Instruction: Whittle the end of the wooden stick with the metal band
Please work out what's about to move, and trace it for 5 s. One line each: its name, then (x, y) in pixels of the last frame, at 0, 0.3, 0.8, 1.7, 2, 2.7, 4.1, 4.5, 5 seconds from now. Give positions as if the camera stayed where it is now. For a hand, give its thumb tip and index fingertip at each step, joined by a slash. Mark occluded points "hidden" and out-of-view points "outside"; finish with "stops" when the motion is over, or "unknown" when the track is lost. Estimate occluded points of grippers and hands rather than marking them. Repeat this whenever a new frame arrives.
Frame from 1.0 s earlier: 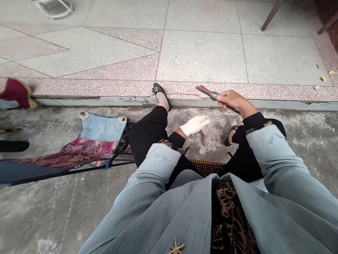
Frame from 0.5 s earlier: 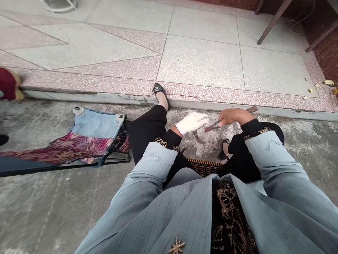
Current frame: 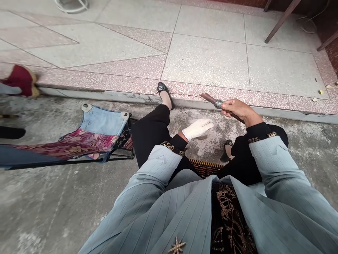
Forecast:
wooden stick with metal band: (223, 107) (229, 117) (224, 126) (233, 120) (224, 123) (231, 116) (224, 131) (226, 102) (235, 117)
thin curved brown strip: (201, 137) hidden hidden hidden (198, 140) (208, 143) (204, 135) (206, 135) (207, 135)
right hand: (219, 107)/(222, 113) (217, 117)/(221, 117) (221, 131)/(221, 133) (219, 125)/(225, 124) (221, 126)/(221, 128) (218, 117)/(222, 117) (222, 134)/(221, 135) (220, 103)/(221, 107) (222, 122)/(225, 121)

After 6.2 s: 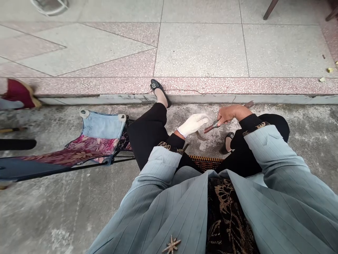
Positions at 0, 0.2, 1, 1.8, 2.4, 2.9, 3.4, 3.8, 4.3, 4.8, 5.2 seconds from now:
wooden stick with metal band: (228, 117) (222, 122) (230, 110) (223, 102) (220, 100) (227, 105) (217, 106) (230, 107) (218, 105) (224, 102) (220, 123)
right hand: (217, 127)/(222, 125) (216, 130)/(220, 129) (216, 117)/(220, 115) (214, 104)/(217, 104) (215, 104)/(216, 108) (214, 107)/(218, 105) (213, 109)/(214, 113) (215, 111)/(220, 110) (214, 107)/(215, 110) (215, 105)/(218, 105) (216, 126)/(217, 127)

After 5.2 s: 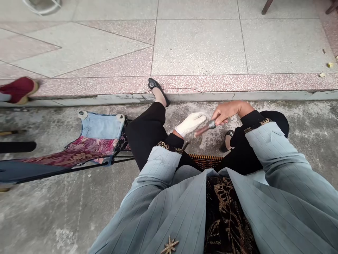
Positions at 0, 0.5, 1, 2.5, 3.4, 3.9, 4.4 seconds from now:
wooden stick with metal band: (219, 121) (223, 103) (216, 117) (224, 105) (224, 105) (215, 109) (227, 108)
right hand: (215, 124)/(216, 125) (213, 105)/(215, 106) (214, 122)/(213, 122) (211, 108)/(215, 109) (211, 109)/(214, 108) (211, 113)/(211, 115) (213, 114)/(217, 113)

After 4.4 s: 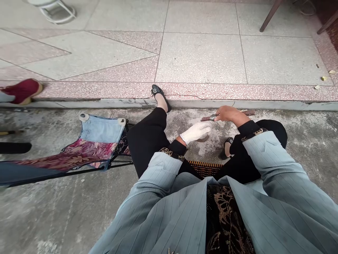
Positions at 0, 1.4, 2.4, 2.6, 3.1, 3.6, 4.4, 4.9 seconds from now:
wooden stick with metal band: (228, 116) (216, 122) (217, 113) (218, 107) (224, 128) (214, 112) (216, 111) (231, 120)
right hand: (214, 121)/(218, 120) (214, 126)/(216, 128) (214, 117)/(215, 120) (212, 108)/(216, 112) (218, 134)/(222, 134) (210, 113)/(215, 117) (213, 114)/(215, 117) (220, 128)/(223, 128)

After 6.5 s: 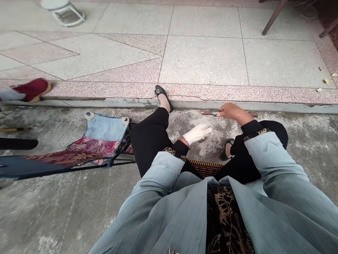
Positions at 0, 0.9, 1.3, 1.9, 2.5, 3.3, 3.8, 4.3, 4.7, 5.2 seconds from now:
wooden stick with metal band: (229, 114) (226, 111) (222, 131) (224, 109) (219, 108) (218, 127) (223, 111) (219, 123) (224, 111) (219, 116)
thin curved brown strip: hidden (206, 142) (203, 138) (204, 140) (204, 140) (204, 139) (203, 148) (202, 146) (208, 138) (206, 138)
right hand: (216, 116)/(219, 116) (215, 113)/(220, 114) (219, 137)/(223, 136) (217, 111)/(221, 114) (214, 110)/(220, 115) (217, 130)/(219, 131) (214, 113)/(219, 115) (217, 127)/(218, 129) (216, 114)/(220, 116) (216, 120)/(217, 123)

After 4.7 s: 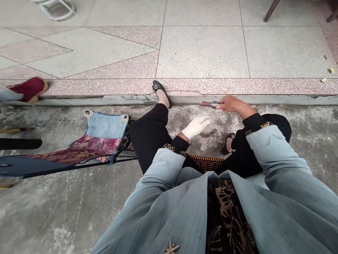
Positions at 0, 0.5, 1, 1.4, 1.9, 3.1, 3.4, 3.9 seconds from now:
wooden stick with metal band: (224, 105) (218, 110) (233, 111) (218, 111) (229, 114) (220, 125) (218, 98) (222, 98)
thin curved brown strip: (208, 133) (206, 133) (204, 134) (201, 135) (201, 137) stops
left hand: (211, 121)/(210, 126) (204, 113)/(205, 119) (211, 123)/(208, 128) (207, 117)/(207, 122) (210, 120)/(208, 126) (209, 122)/(209, 125) (209, 120)/(209, 125) (211, 124)/(212, 127)
right hand: (215, 108)/(220, 110) (215, 114)/(217, 117) (219, 118)/(225, 116) (214, 115)/(217, 118) (216, 121)/(222, 120) (216, 130)/(220, 129) (215, 98)/(218, 104) (215, 98)/(221, 103)

